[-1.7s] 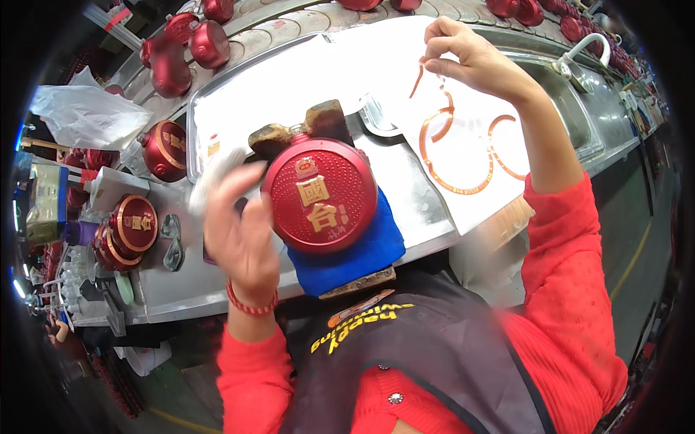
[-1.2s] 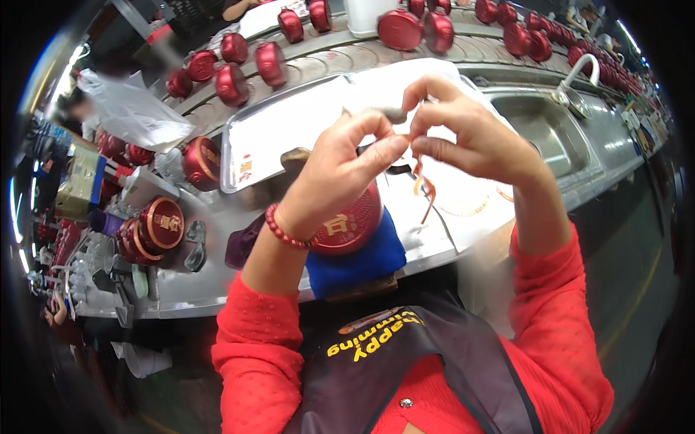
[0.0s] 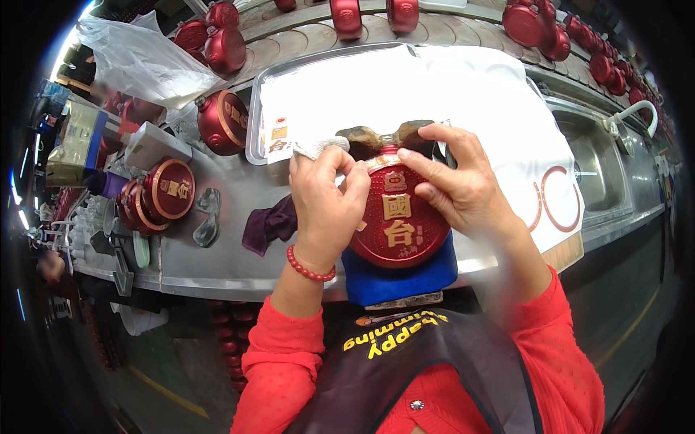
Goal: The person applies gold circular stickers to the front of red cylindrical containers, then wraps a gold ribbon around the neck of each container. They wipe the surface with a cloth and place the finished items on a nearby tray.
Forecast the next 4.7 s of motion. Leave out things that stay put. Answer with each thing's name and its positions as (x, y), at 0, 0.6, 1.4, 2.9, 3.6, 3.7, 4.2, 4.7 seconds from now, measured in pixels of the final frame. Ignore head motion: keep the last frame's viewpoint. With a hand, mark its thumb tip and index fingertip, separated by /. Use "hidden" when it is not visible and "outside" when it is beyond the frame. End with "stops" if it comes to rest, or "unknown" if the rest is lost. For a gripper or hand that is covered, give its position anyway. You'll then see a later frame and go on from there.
gold ring sticker strip: (382, 162) (385, 162) (385, 162) (366, 171) stops
left hand: (357, 169)/(349, 176) (356, 171)/(351, 176) (361, 171)/(352, 179) (364, 220)/(341, 217) (346, 188)/(341, 183) (354, 189)/(343, 183) (356, 230)/(343, 193) (364, 235)/(341, 190)
right hand: (419, 180)/(406, 152) (420, 193)/(409, 159) (419, 190)/(409, 157) (405, 192)/(385, 158) (400, 192)/(385, 160) (400, 193)/(385, 160) (399, 189)/(383, 158) (405, 183)/(386, 156)

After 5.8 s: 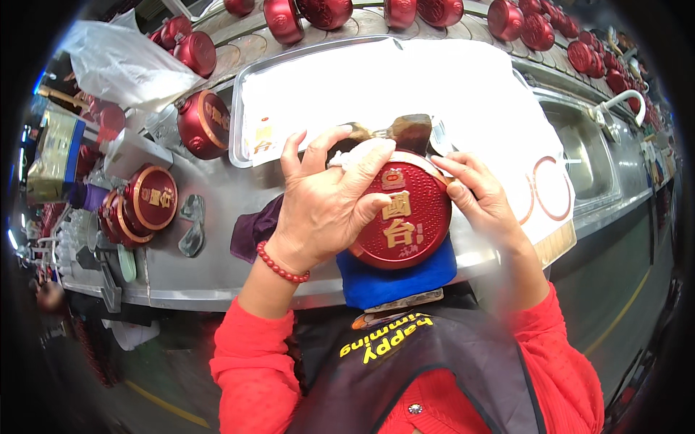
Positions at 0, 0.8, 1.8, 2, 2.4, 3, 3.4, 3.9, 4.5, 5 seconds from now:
gold ring sticker strip: (407, 157) (442, 184) (441, 188) (439, 189) (404, 159) stops
left hand: (395, 201)/(387, 144) (428, 214)/(424, 162) (438, 222)/(447, 151) (441, 227)/(440, 156) (445, 266)/(461, 213) (426, 254)/(427, 241) (422, 266)/(422, 263) (412, 271)/(428, 268) (412, 273)/(422, 272) (412, 272)/(418, 267)
right hand: (446, 188)/(433, 161) (464, 224)/(469, 219) (452, 246)/(455, 240) (447, 255)/(454, 251) (441, 272)/(440, 260) (462, 226)/(457, 190) (457, 214)/(440, 184) (457, 216)/(440, 185) (455, 210)/(435, 184) (458, 210)/(436, 183)

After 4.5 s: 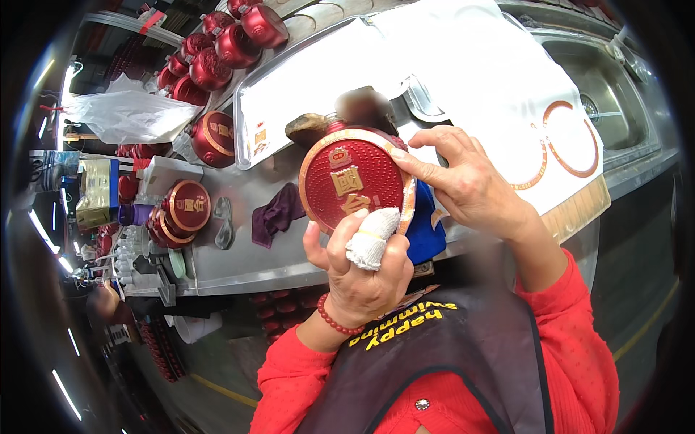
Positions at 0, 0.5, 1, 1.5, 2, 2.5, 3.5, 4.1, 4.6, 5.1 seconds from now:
left hand: (390, 247)/(396, 246) (390, 246)/(391, 241) (382, 243)/(385, 236) (410, 243)/(387, 230) (397, 231)/(386, 227) (353, 242)/(338, 242) (343, 255)/(342, 242) (349, 234)/(340, 237) (352, 227)/(340, 232) (352, 225)/(338, 227)
right hand: (437, 177)/(396, 153) (440, 176)/(397, 152) (446, 214)/(407, 181) (433, 232)/(406, 201) (432, 238)/(402, 211) (439, 244)/(399, 219) (441, 243)/(400, 214) (438, 241)/(397, 216) (448, 235)/(398, 212) (451, 233)/(402, 211)

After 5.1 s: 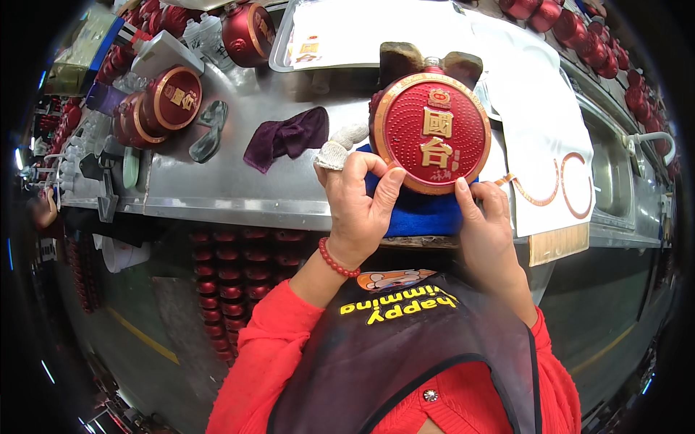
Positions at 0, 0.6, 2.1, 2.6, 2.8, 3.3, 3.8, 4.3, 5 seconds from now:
round red bottle with gold characters: (431, 132) (431, 133) (431, 133) (434, 132) (437, 133) (432, 135) (422, 120) (421, 130) (409, 125)
gold ring sticker strip: (434, 77) (435, 77) (435, 76) (437, 76) (440, 80) (438, 91) (433, 87) (436, 82) (430, 74)
gold ring sticker strip: (538, 202) (538, 202) (538, 202) (538, 202) (538, 202) (538, 202) (538, 202) (538, 202) (600, 173)
green scraper card: hidden hidden hidden hidden hidden hidden (508, 173) (494, 150) (609, 179)
left hand: (406, 172)/(382, 170) (420, 188)/(360, 123) (418, 182)/(367, 120) (416, 183)/(364, 123) (444, 257)/(410, 176) (427, 165)/(406, 89) (469, 221)/(484, 174) (407, 183)/(352, 108) (389, 176)/(342, 111)
right hand: (473, 219)/(453, 179) (442, 190)/(495, 130) unknown

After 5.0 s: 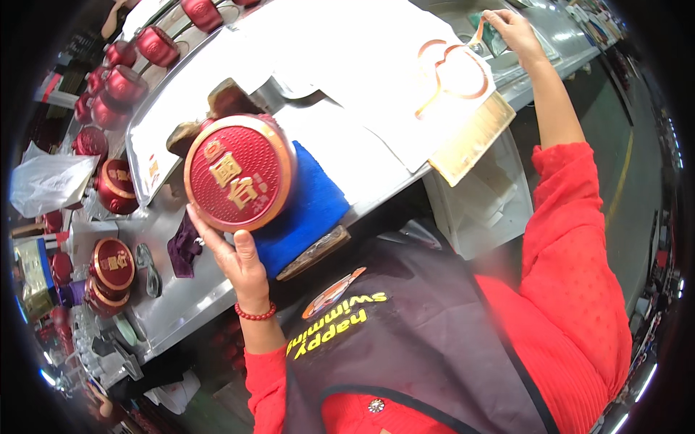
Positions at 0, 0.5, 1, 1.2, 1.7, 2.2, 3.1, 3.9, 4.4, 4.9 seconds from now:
gold ring sticker strip: (217, 124) (213, 126) (213, 126) (213, 126) (213, 126) (218, 125) (223, 199) (216, 128) stops
gold ring sticker strip: (476, 37) (474, 27) (434, 48) (422, 91) (374, 131) (414, 110) stops
green scraper card: (489, 35) (486, 35) (464, 67) (489, 68) (384, 92) (299, 120) (190, 161) (335, 126) (320, 144) (308, 154)
purple cloth: (185, 247) (185, 247) (185, 247) (185, 247) (185, 247) (185, 247) (185, 247) (193, 225) (203, 153) (223, 164)
left hand: (240, 231)/(190, 206) (288, 239)/(241, 204) (444, 64)/(427, 58) (418, 76)/(398, 54) (358, 141)/(350, 128) (242, 223)/(193, 197) (259, 233)/(212, 200) (194, 233)/(181, 230) (238, 180)/(234, 160) (251, 202)/(254, 174)
right hand: (481, 15)/(482, 14) (489, 13)/(478, 20) (464, 48)/(453, 49) (495, 48)/(485, 51) (385, 79)/(378, 71) (301, 138)/(296, 122) (190, 159)/(180, 139) (335, 122)/(337, 108) (314, 144)/(316, 126) (304, 153)/(307, 132)

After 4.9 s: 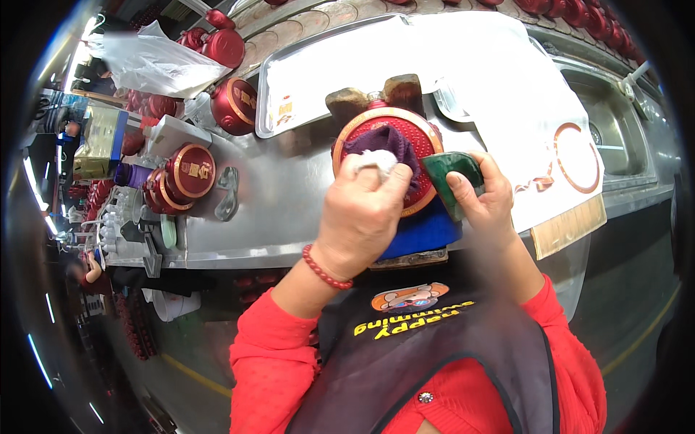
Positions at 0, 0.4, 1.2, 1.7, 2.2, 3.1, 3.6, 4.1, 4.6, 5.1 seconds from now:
round red bottle with gold characters: (388, 159) (388, 159) (388, 159) (388, 159) (388, 159) (388, 159) (388, 162) (404, 190) (298, 205) (225, 190)
gold ring sticker strip: (386, 112) (386, 112) (386, 112) (386, 112) (386, 112) (386, 112) (380, 112) (401, 154) (261, 175) (209, 169)
green scraper card: (450, 177) (449, 177) (450, 176) (451, 177) (482, 181) (453, 171) (478, 163) (506, 176) (526, 159) (505, 138)
purple cloth: (383, 148) (381, 150) (384, 175) (350, 184) (410, 106) (369, 185) (287, 172) stops
left hand: (384, 191)/(403, 170) (379, 187)/(394, 168) (383, 207)/(401, 192) (361, 213)/(362, 184) (402, 127)/(409, 112) (356, 209)/(355, 183) (325, 137)/(337, 127) (406, 123)/(386, 118) (248, 167)/(258, 163) (211, 157)/(204, 167)
right hand: (448, 175)/(455, 157) (447, 174)/(454, 156) (449, 172)/(453, 155) (449, 173)/(455, 156) (480, 180)/(481, 167) (451, 166)/(455, 151) (482, 155)/(479, 144) (515, 169)/(511, 155) (539, 154)/(534, 139) (515, 132)/(513, 116)

